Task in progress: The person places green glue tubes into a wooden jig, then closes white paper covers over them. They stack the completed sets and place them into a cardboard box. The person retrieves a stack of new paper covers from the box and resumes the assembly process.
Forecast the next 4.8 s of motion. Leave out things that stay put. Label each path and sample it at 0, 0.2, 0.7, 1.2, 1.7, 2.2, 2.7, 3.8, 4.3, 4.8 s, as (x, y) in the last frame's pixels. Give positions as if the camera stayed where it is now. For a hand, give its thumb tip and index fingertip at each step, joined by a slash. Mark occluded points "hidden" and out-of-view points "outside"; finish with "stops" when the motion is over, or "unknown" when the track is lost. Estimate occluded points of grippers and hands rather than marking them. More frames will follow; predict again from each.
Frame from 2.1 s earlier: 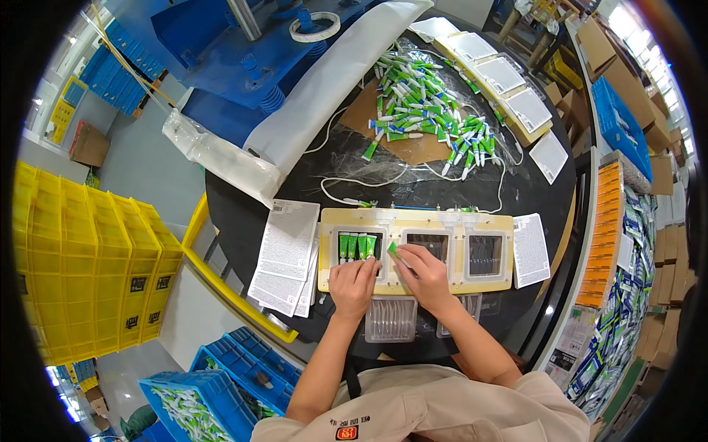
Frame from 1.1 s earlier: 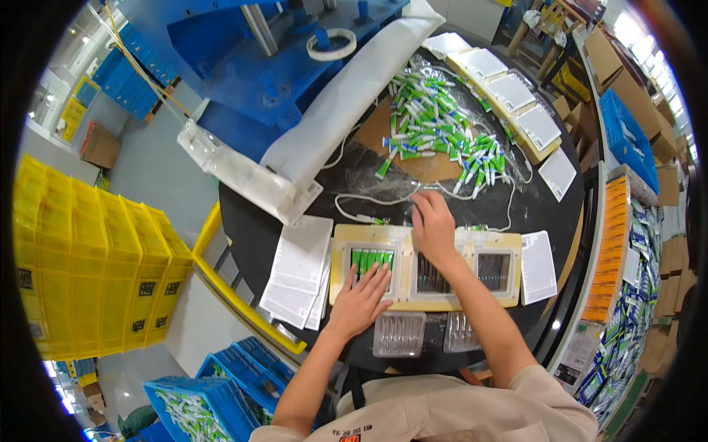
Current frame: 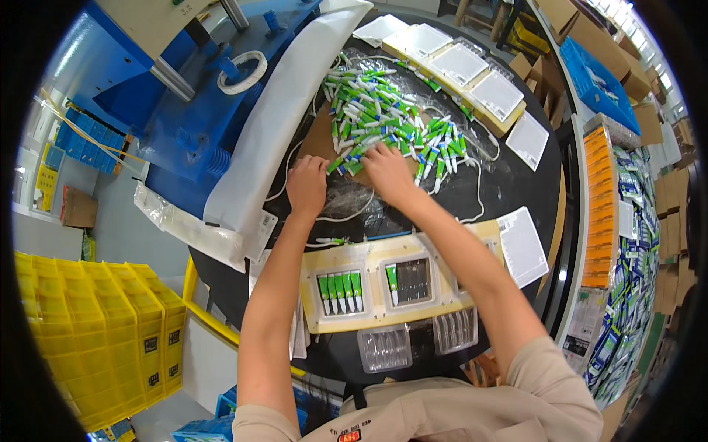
green glue tube: hidden (368, 175) (419, 285) (401, 280) stops
green glue tube: hidden hidden (330, 157) (337, 276) (372, 288) (413, 279) stops
green glue tube: hidden hidden hidden hidden hidden (381, 157) (419, 272) stops
left hand: (329, 164)/(325, 168) (340, 165)/(334, 163) (327, 166)/(322, 156) (324, 270)/(333, 265) (362, 286)/(364, 279) (417, 302)/(418, 287) (408, 312)/(407, 282) (418, 309)/(418, 280) (414, 307)/(415, 277) (414, 313)/(413, 274)
right hand: (369, 170)/(364, 161) (379, 181)/(373, 170) (425, 294)/(425, 287) (402, 290)/(404, 281) (384, 161)/(380, 153) (388, 163)/(387, 157) (421, 290)/(421, 282) (442, 301)/(437, 286) (440, 301)/(435, 289) (430, 292)/(421, 282)

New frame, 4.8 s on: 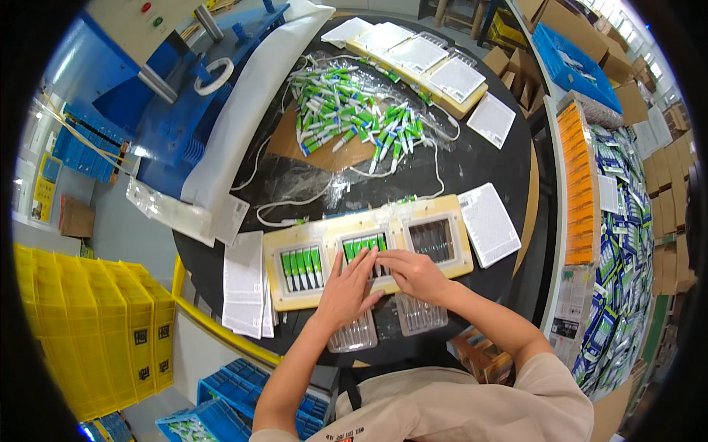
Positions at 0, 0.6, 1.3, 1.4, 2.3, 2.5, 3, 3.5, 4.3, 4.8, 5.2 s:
green glue tube: hidden hidden hidden hidden (409, 223) (431, 241) (431, 241) (425, 240) stops
green glue tube: hidden hidden hidden hidden (436, 194) (446, 238) (445, 237) (435, 237) stops
left hand: (380, 292)/(374, 252) (386, 294)/(384, 258) (384, 292)/(381, 258) (383, 291)/(380, 257) (400, 241)/(396, 230) (428, 257)/(426, 248) (427, 265)/(432, 251) (411, 273)/(418, 257) (384, 283)/(376, 257) stops
right hand: (392, 269)/(381, 258) (388, 157)/(395, 147) (434, 251)/(434, 241) (426, 253)/(426, 243) (443, 211)/(438, 198) (455, 260)/(450, 249) (442, 250)/(444, 238) (433, 252)/(434, 241) (397, 279)/(390, 270) stops

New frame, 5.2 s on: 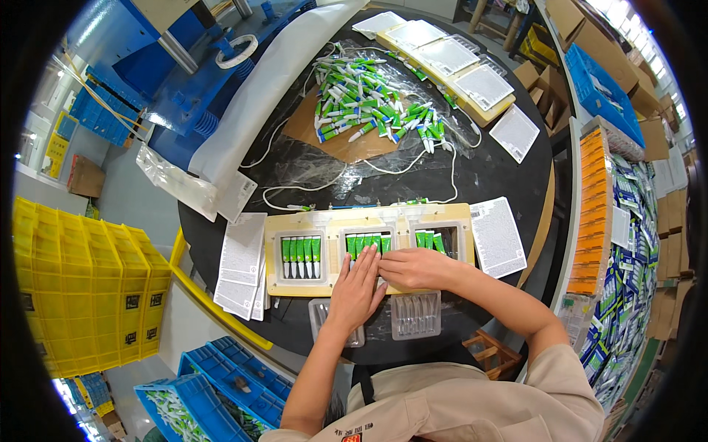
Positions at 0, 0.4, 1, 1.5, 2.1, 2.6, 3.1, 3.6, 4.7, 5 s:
green glue tube: hidden hidden (419, 149) (451, 249) (443, 244) (444, 248) (444, 248) (444, 248) hidden hidden
green glue tube: hidden hidden (391, 116) (406, 196) (424, 239) (439, 278) (443, 237) (444, 238) hidden hidden
white paper cover: (498, 238) (498, 238) (498, 238) (498, 238) (498, 238) (498, 238) (498, 238) (494, 238) (441, 271) (438, 271)
white paper cover: (243, 249) (243, 249) (243, 249) (243, 249) (243, 249) (243, 249) (243, 249) (243, 243) (243, 268) (308, 272)
left hand: (384, 284)/(376, 253) (386, 286)/(377, 254) (395, 132)/(391, 130) (410, 204)/(407, 192) (413, 276)/(423, 268) (442, 290)/(440, 275) (321, 303)/(319, 299) (264, 304)/(243, 268) (253, 299)/(249, 286) (293, 314)/(296, 300)
right hand: (395, 277)/(387, 270) (400, 270)/(390, 260) (419, 159)/(428, 155) (453, 265)/(456, 251) (444, 255)/(449, 245) (448, 285)/(446, 269) (450, 260)/(453, 246) (497, 269)/(492, 243) (441, 292)/(438, 275) (493, 273)/(492, 243)

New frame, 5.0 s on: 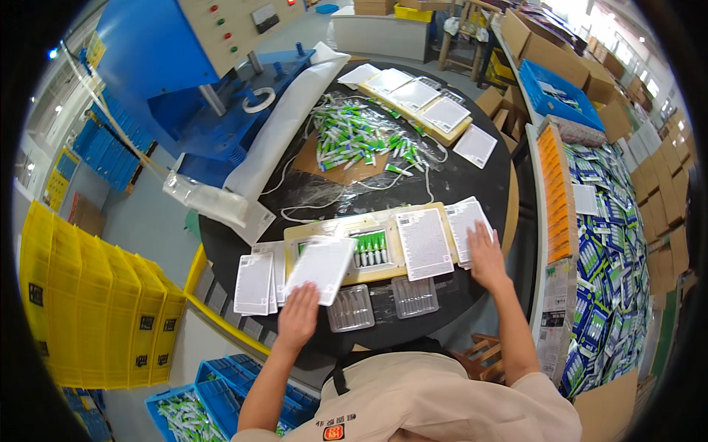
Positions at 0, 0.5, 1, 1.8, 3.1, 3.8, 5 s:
white paper cover: (469, 227) (473, 225) (395, 237) (375, 250) (370, 252) (419, 92) (419, 92)
left hand: (310, 306)/(313, 292) (317, 300)/(320, 285) (331, 298)/(333, 280) (334, 282)/(323, 256) (329, 299)/(323, 268) (343, 318)/(325, 304) (430, 277)/(422, 248)
right hand: (475, 258)/(468, 233) (487, 252)/(483, 243) (417, 266)/(408, 251) (403, 251)/(406, 223) (382, 287)/(369, 262) (361, 273)/(361, 245) (504, 224)/(499, 226)

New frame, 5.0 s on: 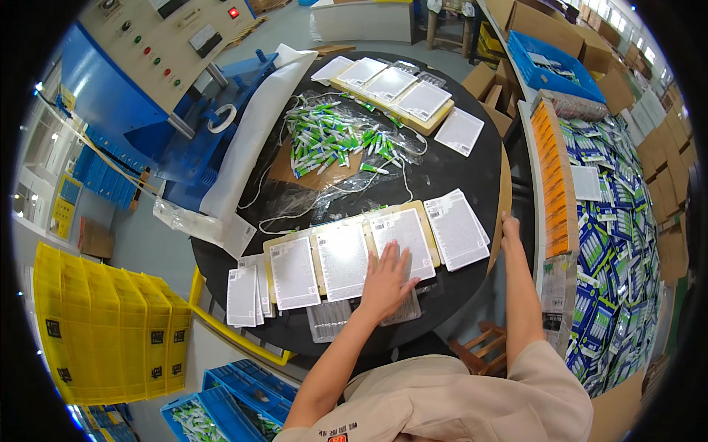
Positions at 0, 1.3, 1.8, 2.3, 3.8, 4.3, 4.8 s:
round black turntable: (346, 193) (358, 182) (356, 185) (344, 202) stops
stack of sealed glue packs: (391, 84) (356, 252) (400, 244) (567, 246) hidden hidden hidden
clear plastic blister tray: hidden (354, 312) (354, 312) (326, 311) (293, 267) stops
clear plastic blister tray: hidden hidden (369, 304) (369, 304) (344, 253) stops
left hand: (412, 281)/(402, 251) (224, 303)/(236, 294) (238, 317)/(247, 309) (338, 337)/(336, 326) (303, 285)/(300, 279) (327, 313)/(315, 298) (304, 280)/(294, 257)
right hand: (501, 211)/(496, 214) (376, 282)/(361, 263) (415, 278)/(405, 256) (566, 271)/(561, 260) (360, 275)/(353, 264) (378, 328)/(379, 319) (373, 326)/(371, 318)

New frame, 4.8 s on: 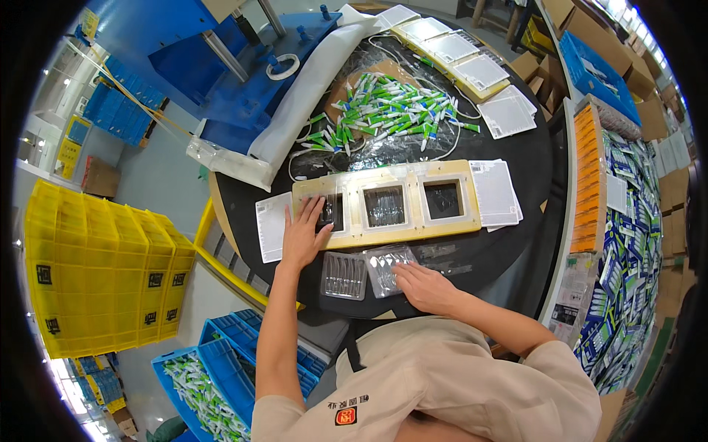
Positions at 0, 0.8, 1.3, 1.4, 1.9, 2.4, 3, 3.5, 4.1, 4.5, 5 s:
green glue tube: hidden hidden (347, 141) (352, 141) (351, 203) (319, 210) stops
green glue tube: hidden hidden (322, 151) (327, 152) (314, 131) (313, 213) stops
green glue tube: hidden hidden hidden hidden hidden hidden hidden hidden (347, 123) (335, 208) (333, 211)
green glue tube: hidden hidden hidden hidden hidden (321, 136) (321, 136) (321, 136) (321, 136) (327, 131) (292, 233)
clear plastic blister tray: (391, 270) (443, 200) stops
left hand: (333, 230)/(326, 203) (336, 248)/(326, 226) (315, 157)/(313, 154) (321, 157)/(316, 154) (315, 150)/(314, 147) (311, 230)/(310, 218) (314, 236)/(306, 225) (320, 241)/(322, 223) (318, 161)/(315, 149) (327, 140)/(325, 135) (294, 238)/(291, 227)
right hand: (404, 288)/(402, 280) (446, 213)/(445, 200) (349, 153)/(355, 146) (356, 152)/(359, 146) (368, 210)/(366, 202) (327, 233)/(326, 223) (334, 227)/(330, 215) (350, 174)/(344, 168) (341, 147)/(350, 143) (350, 224)/(342, 213) (342, 231)/(340, 225)

